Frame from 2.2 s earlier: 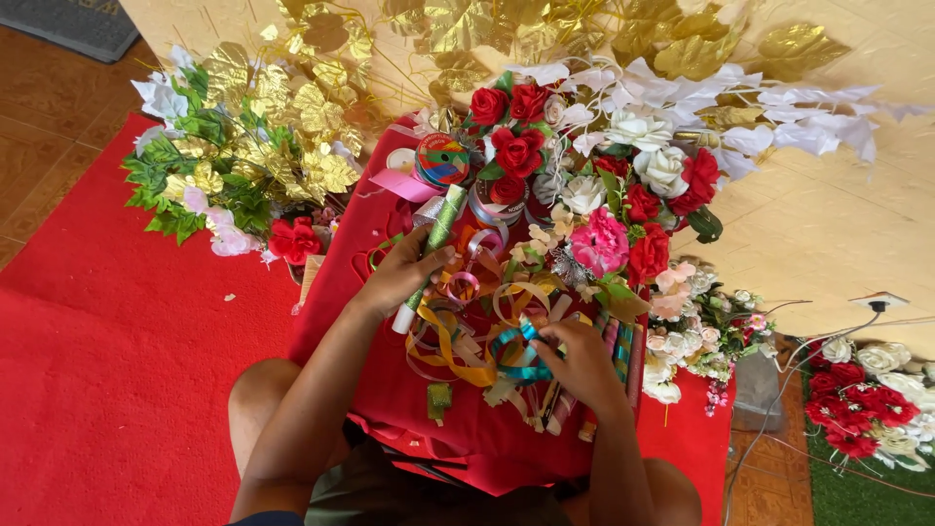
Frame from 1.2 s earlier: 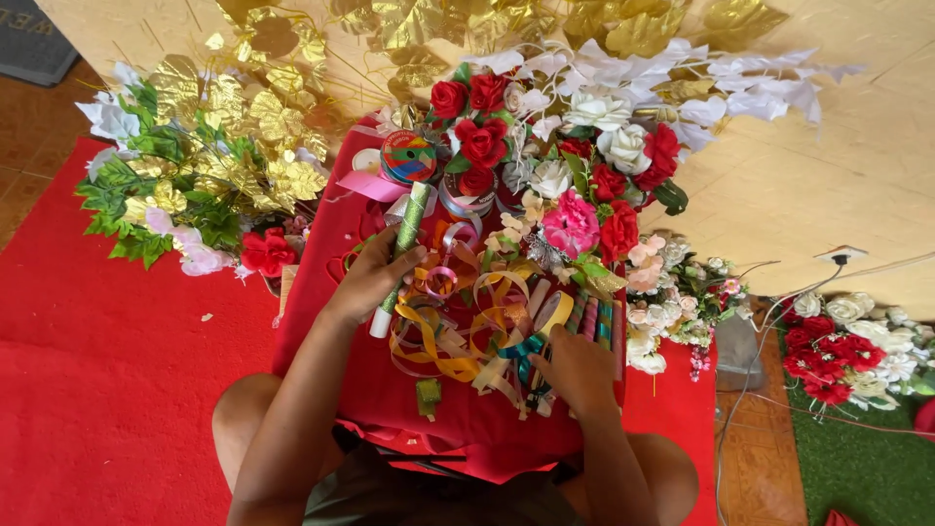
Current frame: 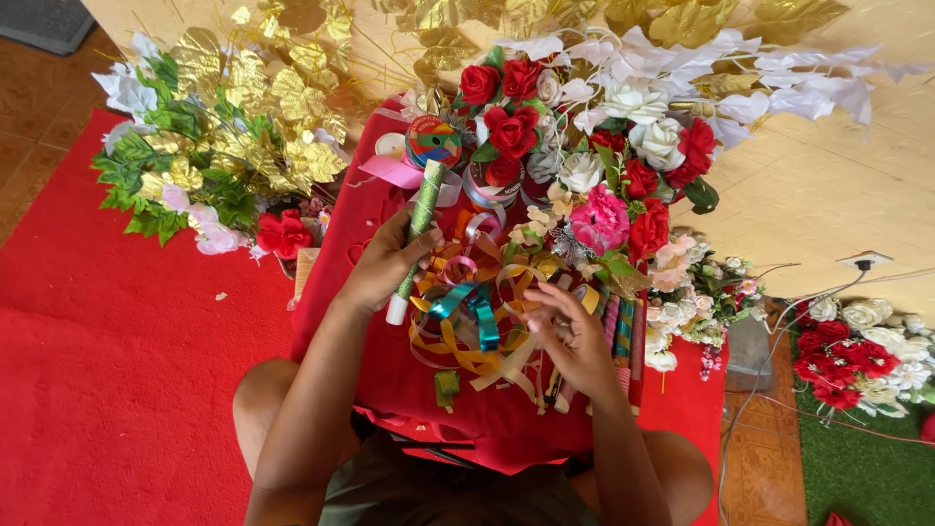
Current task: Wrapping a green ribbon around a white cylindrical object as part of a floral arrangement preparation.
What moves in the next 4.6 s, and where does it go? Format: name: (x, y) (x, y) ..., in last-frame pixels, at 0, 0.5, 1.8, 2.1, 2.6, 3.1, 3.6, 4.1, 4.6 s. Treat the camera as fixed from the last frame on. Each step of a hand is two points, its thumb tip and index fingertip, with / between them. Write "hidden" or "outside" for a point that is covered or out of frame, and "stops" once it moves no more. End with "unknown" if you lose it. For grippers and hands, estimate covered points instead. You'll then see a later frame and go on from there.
white tube wrapped in green ribbon: (416, 241) (430, 250) (514, 287) (518, 295) (513, 286) (521, 312) (523, 308) (521, 301) (527, 308)
thin pale translucent ribbon strip: hidden hidden (569, 314) (594, 328) (572, 319) (554, 343) (558, 348) (580, 343) (604, 330)
left hand: (438, 235)/(439, 224) (453, 246)/(452, 238) (548, 305)/(552, 276) (548, 316)/(554, 291) (544, 299)/(547, 278) (551, 322)/(547, 297) (544, 317)/(546, 295) (535, 306)/(538, 285) (541, 291)/(556, 288)
right hand: (533, 325)/(540, 282) (533, 352)/(552, 361) (588, 302)/(584, 300) (609, 325)/(612, 315) (629, 352)/(625, 339) (563, 321)/(543, 318) (563, 317)/(555, 314) (587, 316)/(592, 323) (619, 318)/(620, 317)

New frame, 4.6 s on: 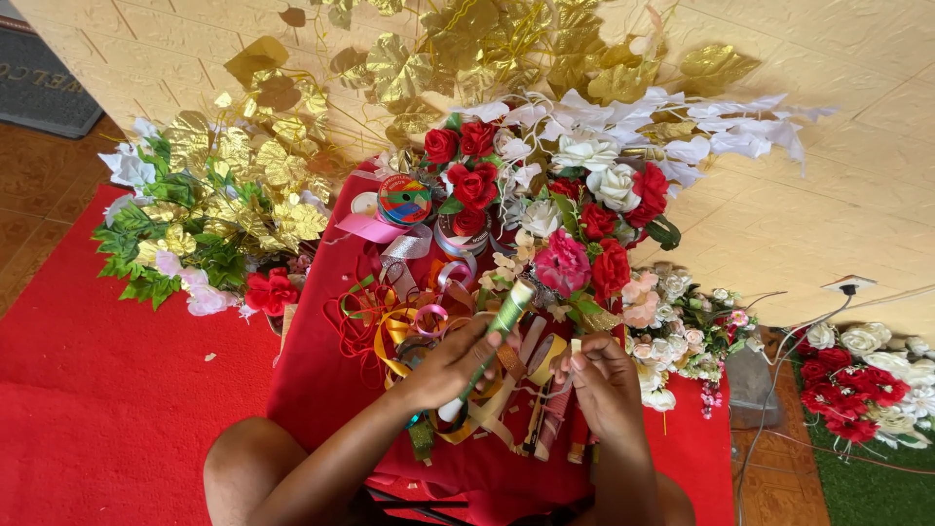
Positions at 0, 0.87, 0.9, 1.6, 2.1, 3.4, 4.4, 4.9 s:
white tube wrapped in green ribbon: (485, 355) (514, 370) (515, 369) (514, 388) (512, 381) (499, 365) stops
thin pale translucent ribbon strip: (562, 373) (558, 371) (558, 370) (555, 366) (544, 360) (535, 346) stops
left hand: (495, 338)/(514, 333) (534, 381)/(532, 362) (534, 381)/(532, 361) (540, 398)/(534, 369) (535, 383)/(528, 335) (517, 364)/(526, 324) (514, 369)/(535, 340) (518, 367)/(534, 335)
right hand: (576, 360)/(577, 358) (560, 355)/(566, 354) (560, 355)/(567, 354) (559, 358)/(564, 331) (541, 355)/(548, 333) (539, 359)/(536, 359) stops

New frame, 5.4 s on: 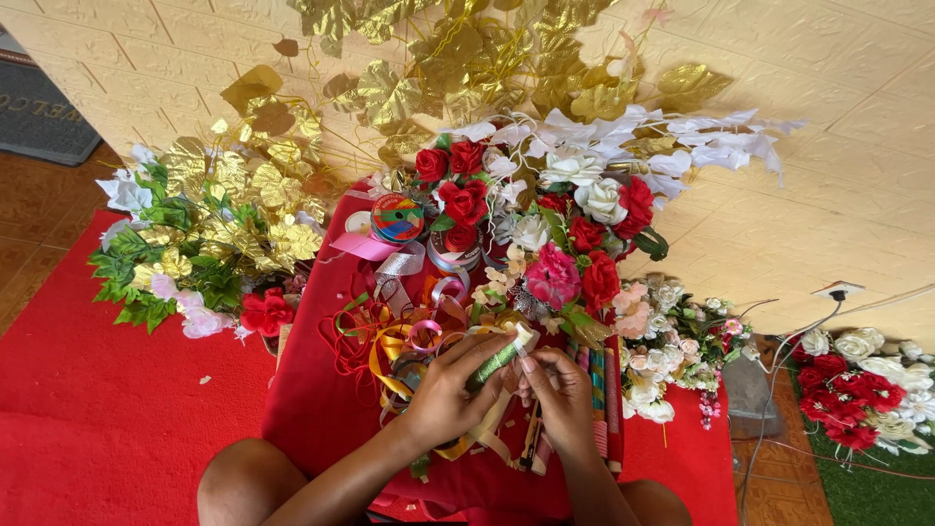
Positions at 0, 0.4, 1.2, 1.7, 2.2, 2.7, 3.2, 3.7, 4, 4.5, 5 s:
white tube wrapped in green ribbon: (484, 374) (475, 391) (473, 406) (489, 378) (497, 383) (496, 386) (496, 383) (493, 381) (492, 380) (487, 370) (471, 388)
left hand: (507, 372)/(514, 335) (509, 375)/(514, 334) (502, 378)/(515, 334) (510, 382)/(524, 346) (514, 386)/(527, 352) (515, 387)/(528, 354) (515, 387)/(526, 347) (515, 388)/(525, 340) (511, 387)/(524, 338) (507, 375)/(516, 329) (499, 367)/(508, 322)
right hand: (526, 364)/(519, 368) (526, 366)/(519, 370) (526, 369)/(519, 374) (536, 372)/(539, 336) (527, 370)/(537, 344) (532, 370)/(539, 344) (530, 371)/(535, 341) (529, 372)/(535, 342) (526, 372)/(532, 344) (522, 371)/(526, 349) (521, 369)/(514, 377)

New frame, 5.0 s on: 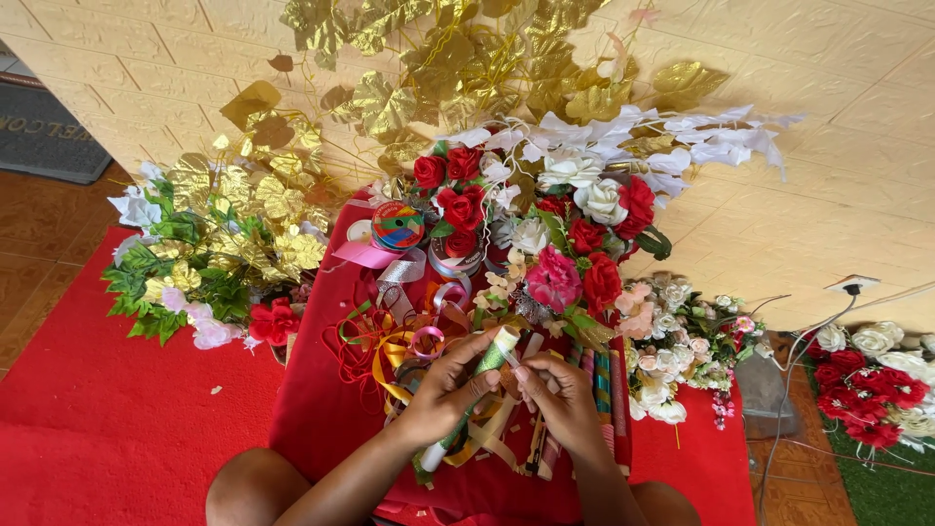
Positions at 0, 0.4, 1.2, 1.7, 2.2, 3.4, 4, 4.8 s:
white tube wrapped in green ribbon: (470, 394) (473, 410) (479, 405) (475, 425) (461, 475) (436, 506) (471, 524) (478, 501)
thin pale translucent ribbon strip: (513, 359) (515, 363) (519, 361) (513, 372) (494, 418) (509, 463) (507, 453) (507, 453)
left hand: (496, 373)/(506, 327) (498, 382)/(510, 335) (498, 377)/(507, 353) (503, 403)/(504, 377) (481, 447)/(480, 414) (470, 497)/(464, 490) (492, 512)/(484, 477) (494, 515)/(484, 478)
right hand: (520, 373)/(514, 382) (522, 376)/(514, 380) (523, 372)/(515, 380) (515, 386)/(511, 392) (508, 428)/(501, 435) (519, 484)/(515, 483) (515, 467)/(513, 470) (511, 465)/(514, 440)

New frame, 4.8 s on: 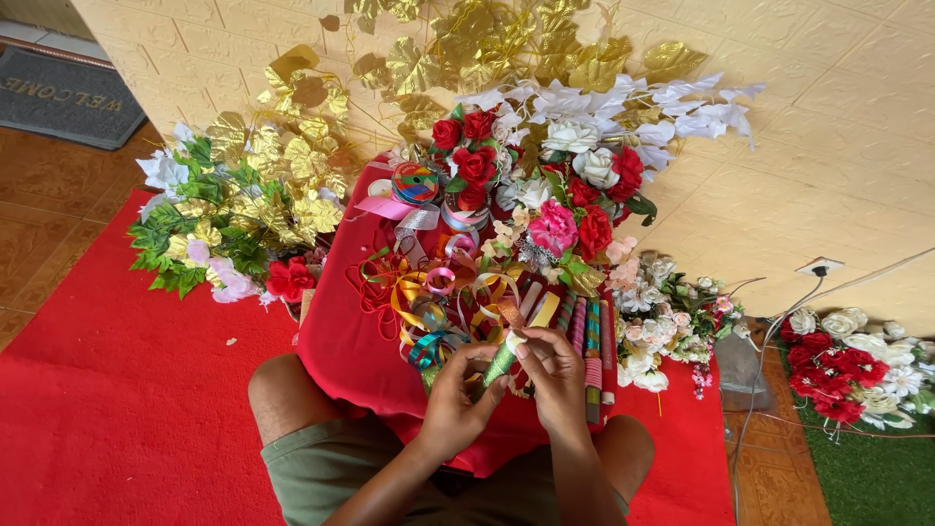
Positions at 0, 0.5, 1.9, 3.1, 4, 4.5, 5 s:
white tube wrapped in green ribbon: (492, 376) (493, 366) (501, 369) (488, 376) (482, 400) (485, 404) (476, 375)
left hand: (506, 380)/(499, 351) (502, 377)/(521, 336) (508, 371)/(515, 329) (508, 373)/(504, 325) (503, 378)/(500, 325) (504, 378)/(501, 326) (494, 366)/(493, 326)
right hand: (519, 351)/(522, 334) (525, 346)/(531, 331) (526, 346)/(531, 329) (520, 354)/(524, 326) (523, 352)/(519, 357) (525, 350)/(522, 357) (520, 355)/(516, 352)

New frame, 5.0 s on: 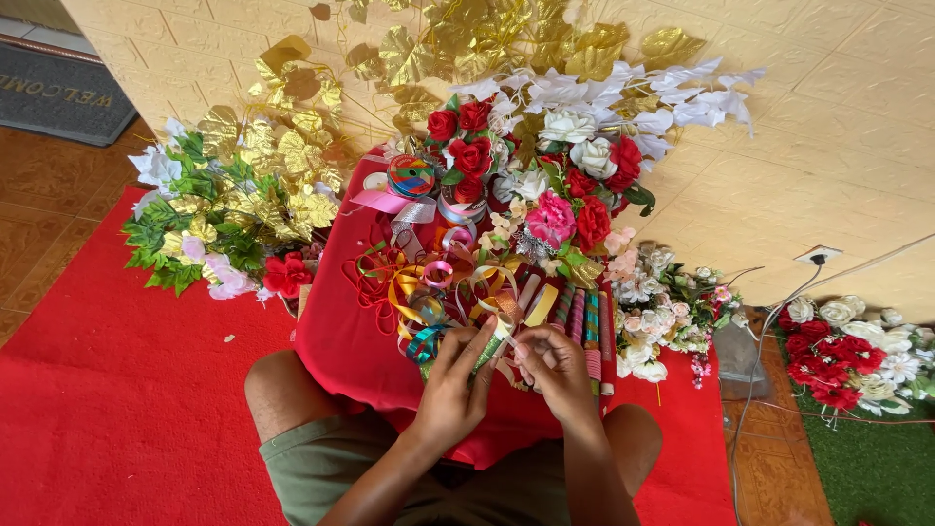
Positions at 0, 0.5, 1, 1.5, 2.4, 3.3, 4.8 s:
white tube wrapped in green ribbon: (475, 370) (465, 371) (443, 332) (372, 324) (448, 254) (458, 250) (407, 256)
thin pale translucent ribbon strip: (510, 339) (510, 335) (561, 301) (457, 304) hidden hidden hidden
left hand: (492, 360)/(491, 320) (483, 357)/(495, 324) (452, 344)/(452, 309) (363, 293)/(366, 281) (454, 227)/(454, 213) (472, 238)/(477, 230) (427, 270)/(419, 243)
right hand: (518, 349)/(514, 346) (518, 344)/(512, 348) (601, 266)/(593, 270) (493, 284)/(492, 287) (486, 310)/(484, 302) (569, 276)/(565, 266) (560, 277)/(573, 266)

